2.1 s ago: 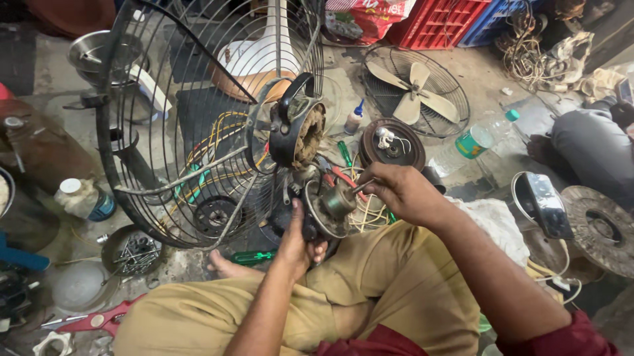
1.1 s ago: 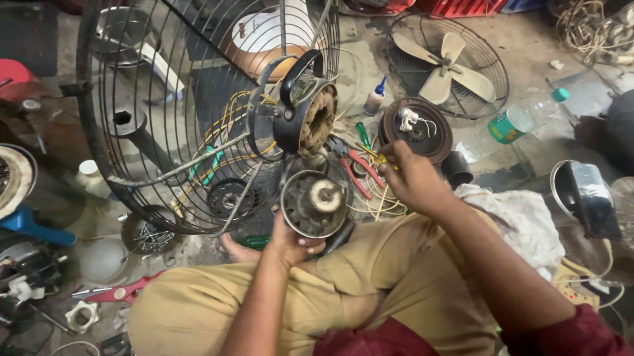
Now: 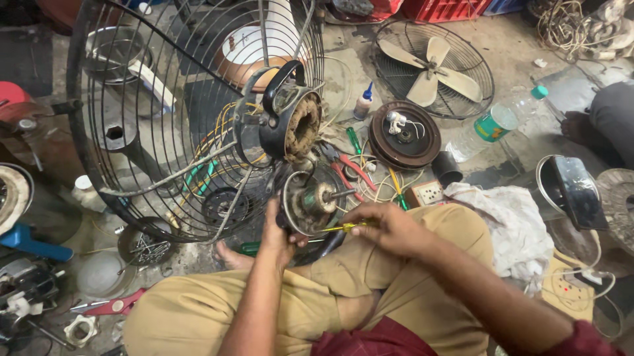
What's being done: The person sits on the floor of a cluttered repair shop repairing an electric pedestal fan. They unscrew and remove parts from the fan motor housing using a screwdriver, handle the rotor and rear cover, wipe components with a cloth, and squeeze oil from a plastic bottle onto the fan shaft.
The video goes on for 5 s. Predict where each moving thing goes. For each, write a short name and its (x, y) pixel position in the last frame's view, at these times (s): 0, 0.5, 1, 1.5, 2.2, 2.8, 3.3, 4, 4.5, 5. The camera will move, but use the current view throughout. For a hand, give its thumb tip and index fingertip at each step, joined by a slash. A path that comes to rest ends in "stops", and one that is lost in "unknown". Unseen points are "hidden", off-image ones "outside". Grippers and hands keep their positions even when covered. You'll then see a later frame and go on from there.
fan motor rear cover with rotor and shaft: (311, 202) (310, 198) (315, 198) (313, 199) (318, 200) (324, 199) (328, 197) (334, 193) (330, 192) (325, 190)
small yellow screwdriver: (348, 226) (358, 180) (347, 195) (346, 206) (375, 194) (351, 227) (402, 215) (392, 198) (393, 198) (397, 202)
left hand: (274, 193)/(301, 201) (280, 194)/(299, 219) (282, 195)/(299, 218) (282, 196)/(299, 217) (287, 196)/(307, 211) (288, 194)/(307, 212) (294, 193)/(311, 204) (302, 195)/(314, 204) (295, 194)/(317, 207) (290, 195)/(317, 210)
right hand: (354, 233)/(343, 221) (363, 193)/(360, 178) (334, 213)/(320, 189) (320, 223)/(321, 220) (373, 199)/(366, 184) (357, 231)/(348, 223) (377, 216)/(380, 214) (375, 171)/(377, 178) (378, 177)/(374, 176) (379, 154)/(375, 158)

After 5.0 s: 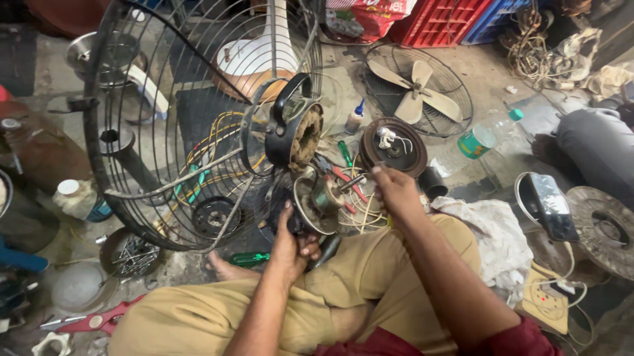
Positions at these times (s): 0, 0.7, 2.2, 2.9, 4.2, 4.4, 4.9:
fan motor rear cover with rotor and shaft: (320, 201) (316, 211) (319, 209) (319, 206) (293, 246) (286, 245) (295, 228)
small yellow screwdriver: (389, 214) (366, 237) (338, 228) (334, 220) hidden hidden (380, 210)
left hand: (285, 205)/(311, 221) (284, 212)/(312, 218) (287, 209)/(306, 215) (287, 208)/(304, 217) (269, 236)/(280, 226) (270, 234)/(280, 223) (270, 224)/(293, 218)
right hand: (374, 167)/(369, 171) (363, 239)/(360, 225) (342, 239)/(345, 229) (334, 232)/(336, 219) (327, 167)/(324, 151) (331, 157)/(335, 140) (521, 216)/(528, 210)

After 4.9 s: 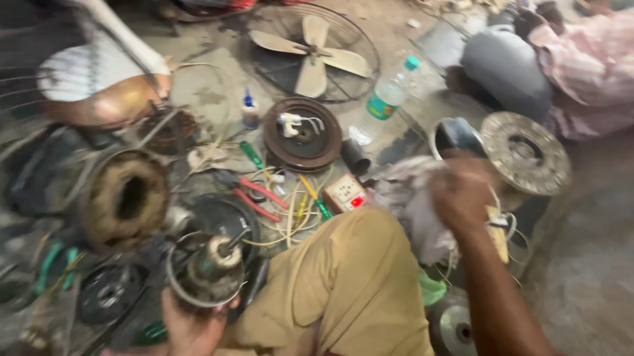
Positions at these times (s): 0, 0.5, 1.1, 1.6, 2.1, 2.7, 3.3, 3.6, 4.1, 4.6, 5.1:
fan motor rear cover with rotor and shaft: (208, 267) (221, 250) (221, 252) (227, 244) (224, 245) (223, 250) (213, 248) (223, 244) (224, 244) (225, 244) (227, 239)
white wiping cloth: (416, 198) (286, 209) (262, 225) (272, 248) (247, 209) (249, 211) (254, 239) (252, 238) (305, 223) (258, 248) (255, 277)
left hand: (173, 277)/(203, 256) (177, 265)/(219, 254) (176, 265)/(223, 252) (197, 258)/(213, 245) (185, 258)/(225, 256) (180, 261)/(224, 252) (182, 260)/(223, 257) (190, 257)/(217, 270) (186, 257)/(219, 255) (184, 258)/(215, 259) (193, 256)/(215, 247)
right hand: (437, 174)/(442, 165) (272, 215)/(238, 189) (236, 268)/(225, 246) (276, 240)/(260, 252) (239, 238)/(216, 224) (242, 261)/(243, 255) (251, 258)/(234, 245) (261, 259)/(256, 255) (342, 178)/(326, 175) (243, 259)/(224, 245) (251, 274)/(236, 261)

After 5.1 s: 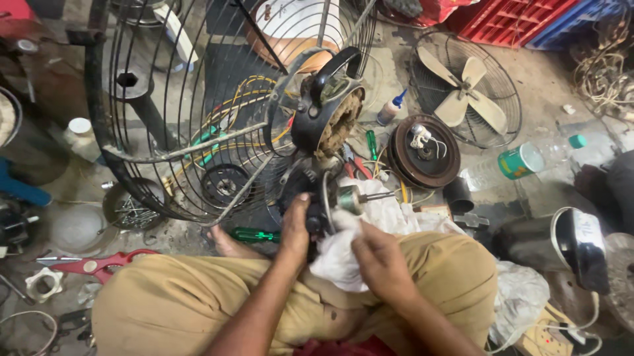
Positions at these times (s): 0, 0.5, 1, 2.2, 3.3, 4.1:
fan motor rear cover with rotor and shaft: (332, 201) (329, 196) (333, 196) (335, 200) (347, 205) (330, 203)
white wiping cloth: (355, 242) (344, 248) (334, 246) (336, 259) (358, 239) (357, 225)
left hand: (302, 198)/(317, 202) (313, 197)/(321, 202) (315, 195)/(324, 201) (302, 192)/(323, 202) (316, 202)/(324, 196) (299, 195)/(334, 211)
right hand: (354, 238)/(347, 221) (357, 220)/(350, 198) (358, 232)/(347, 200) (365, 259)/(354, 249) (355, 233)/(344, 229) (343, 206)/(331, 195)

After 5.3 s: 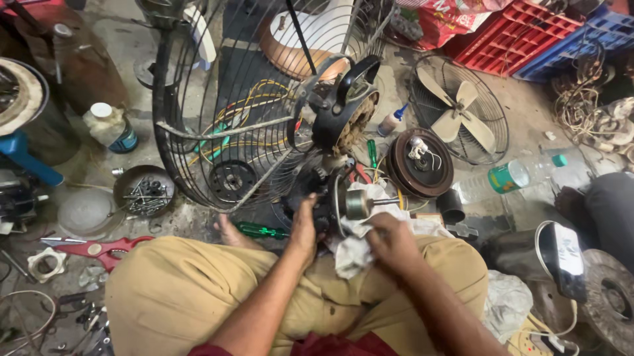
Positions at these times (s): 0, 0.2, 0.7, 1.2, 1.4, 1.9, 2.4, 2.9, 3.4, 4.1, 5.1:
white wiping cloth: (365, 235) (383, 205) (364, 206) (395, 191) (405, 183) (405, 183) (405, 183) (406, 190) (370, 181) (372, 182) (388, 208)
left hand: (307, 192)/(325, 193) (307, 192)/(328, 198) (304, 191)/(326, 206) (311, 194)/(323, 198) (309, 192)/(322, 204) (307, 194)/(324, 205) (305, 193)/(326, 208) (306, 193)/(326, 209) (307, 195)/(324, 212) (300, 192)/(328, 204) (302, 195)/(328, 198)
right hand: (365, 221)/(361, 208) (386, 177)/(386, 168) (353, 223)/(338, 204) (414, 195)/(421, 176) (382, 213)/(382, 176) (368, 217)/(368, 203) (444, 163)/(453, 160) (441, 162)/(437, 164) (368, 223)/(366, 215) (391, 181)/(381, 169) (428, 204)/(426, 197)

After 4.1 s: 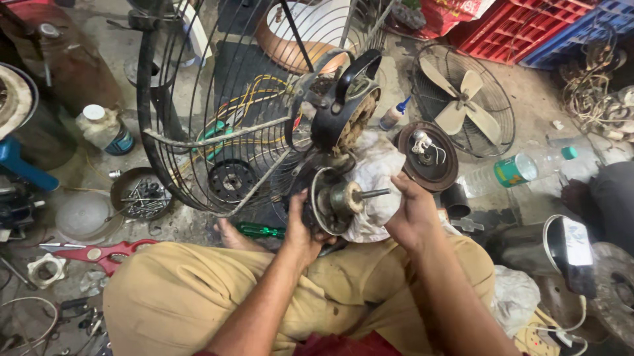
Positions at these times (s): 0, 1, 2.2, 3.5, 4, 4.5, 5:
white wiping cloth: (373, 183) (390, 208) (378, 215) (390, 187) stops
right hand: (394, 179)/(384, 166) (432, 202)/(431, 194) (410, 199)/(406, 189) (410, 199)/(412, 183) (391, 210)/(389, 201) (396, 202)/(403, 209) (392, 207)/(397, 187)

